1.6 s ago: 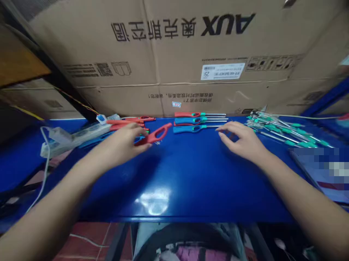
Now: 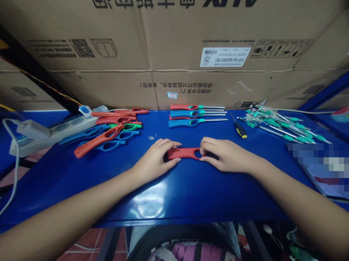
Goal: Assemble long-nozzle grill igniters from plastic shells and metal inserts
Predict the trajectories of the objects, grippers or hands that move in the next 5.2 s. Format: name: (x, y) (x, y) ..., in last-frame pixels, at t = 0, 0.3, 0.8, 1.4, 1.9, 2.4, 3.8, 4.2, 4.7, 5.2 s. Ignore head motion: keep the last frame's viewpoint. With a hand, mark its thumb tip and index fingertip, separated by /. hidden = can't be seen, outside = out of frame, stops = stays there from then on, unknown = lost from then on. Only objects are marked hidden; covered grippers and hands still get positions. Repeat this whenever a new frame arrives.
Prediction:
red plastic shell half (cover): (185, 153) (185, 153) (186, 148) (185, 150) (188, 150) (189, 149) stops
red plastic shell half (base): (185, 157) (185, 157) (186, 155) (191, 170) (191, 169) (191, 162) (194, 162) (193, 161) (188, 162) (189, 164)
metal nozzle insert with green collar and wires: hidden hidden hidden hidden hidden hidden (271, 115) (226, 121) (194, 155) (194, 159)
left hand: (179, 159)/(182, 148) (179, 159)/(182, 147) (180, 158)/(182, 145) (182, 157)/(181, 145) (186, 181)/(190, 156) (183, 168)/(187, 155) (182, 169)/(183, 161) (181, 167)/(182, 157) (185, 163)/(187, 151) (185, 163)/(186, 159)
right hand: (202, 159)/(203, 157) (202, 159)/(204, 157) (204, 148)/(205, 149) (203, 158)/(207, 161) (205, 160)/(204, 152) (205, 158)/(204, 156) (264, 117)/(267, 115) (223, 124)/(224, 123) (198, 159)/(196, 157) (197, 162)/(194, 163)

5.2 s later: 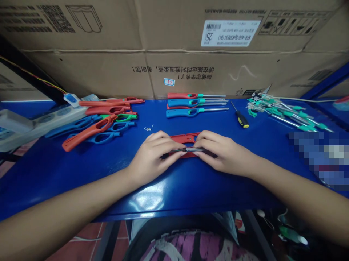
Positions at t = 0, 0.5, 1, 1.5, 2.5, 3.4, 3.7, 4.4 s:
metal nozzle insert with green collar and wires: (194, 149) (195, 149) (193, 152) (192, 154) (207, 137) (216, 141) (215, 145) (215, 146)
left hand: (184, 154)/(186, 150) (184, 154)/(188, 149) (182, 157)/(188, 153) (184, 156)/(185, 153) (184, 157)/(190, 142) (177, 157)/(183, 152) (176, 157)/(182, 151) (176, 158)/(187, 151)
right hand: (198, 153)/(194, 154) (197, 153)/(197, 151) (196, 157)/(195, 156) (196, 158)/(195, 157) (208, 135)/(228, 142) (212, 143)/(226, 144) (210, 150)/(222, 148) (210, 150)/(221, 149)

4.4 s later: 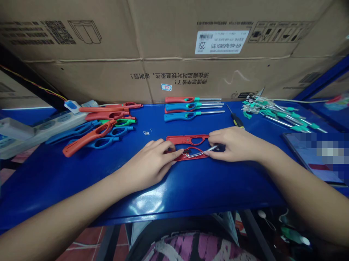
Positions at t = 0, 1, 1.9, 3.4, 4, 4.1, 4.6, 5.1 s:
metal nozzle insert with green collar and wires: (211, 149) (206, 151) (205, 154) (204, 153) (204, 153) (205, 153) (206, 153) (207, 155)
left hand: (174, 161)/(185, 154) (174, 162)/(182, 154) (174, 162)/(182, 154) (179, 165)/(188, 158) (179, 164)/(186, 159) (180, 165)/(186, 159) (183, 168)/(189, 162) (174, 168)/(191, 161)
right hand: (207, 152)/(218, 151) (205, 149)/(211, 152) (209, 153)/(214, 158) (192, 157)/(196, 158) (191, 159)/(197, 158) (193, 159)/(196, 158) (197, 160)/(200, 160) (205, 162)/(199, 161)

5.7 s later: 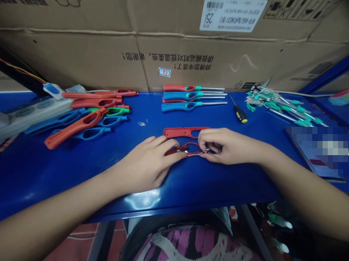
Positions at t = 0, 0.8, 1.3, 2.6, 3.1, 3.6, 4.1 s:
metal nozzle insert with green collar and wires: (208, 149) (203, 151) (203, 151) (224, 145) stops
small green plastic trigger: hidden hidden hidden hidden (255, 103) (219, 114) (219, 122)
left hand: (171, 163)/(188, 156) (171, 163)/(188, 155) (172, 163)/(188, 156) (173, 159)/(188, 154) (176, 164)/(194, 154) (174, 159)/(193, 150) (172, 158)/(188, 148)
right hand: (206, 155)/(206, 153) (202, 153)/(199, 156) (200, 154)/(201, 155) (211, 125)/(212, 127) (251, 108)/(253, 108) (217, 119)/(218, 115) (220, 128)/(223, 121)

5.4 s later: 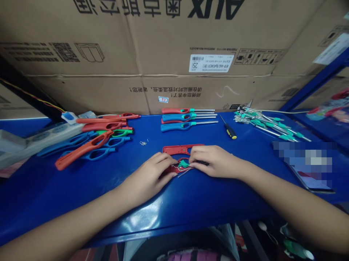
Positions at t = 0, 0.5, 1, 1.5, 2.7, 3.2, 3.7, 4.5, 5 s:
left hand: (176, 173)/(180, 166) (176, 172)/(180, 165) (177, 172)/(182, 166) (176, 173)/(181, 165) (177, 173)/(180, 166) (177, 173)/(184, 160) (179, 176)/(185, 166) (172, 178)/(182, 165) (173, 179)/(182, 171)

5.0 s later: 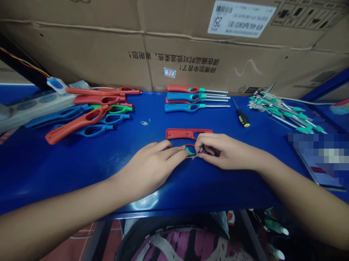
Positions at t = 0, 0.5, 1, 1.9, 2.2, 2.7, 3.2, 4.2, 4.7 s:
right hand: (200, 156)/(200, 156) (200, 153)/(200, 156) (204, 155)/(200, 159) (206, 161)/(199, 160) (233, 109)/(228, 109) (258, 110)/(257, 106) (253, 110)/(257, 106) (255, 107)/(256, 105) (254, 107)/(255, 107)

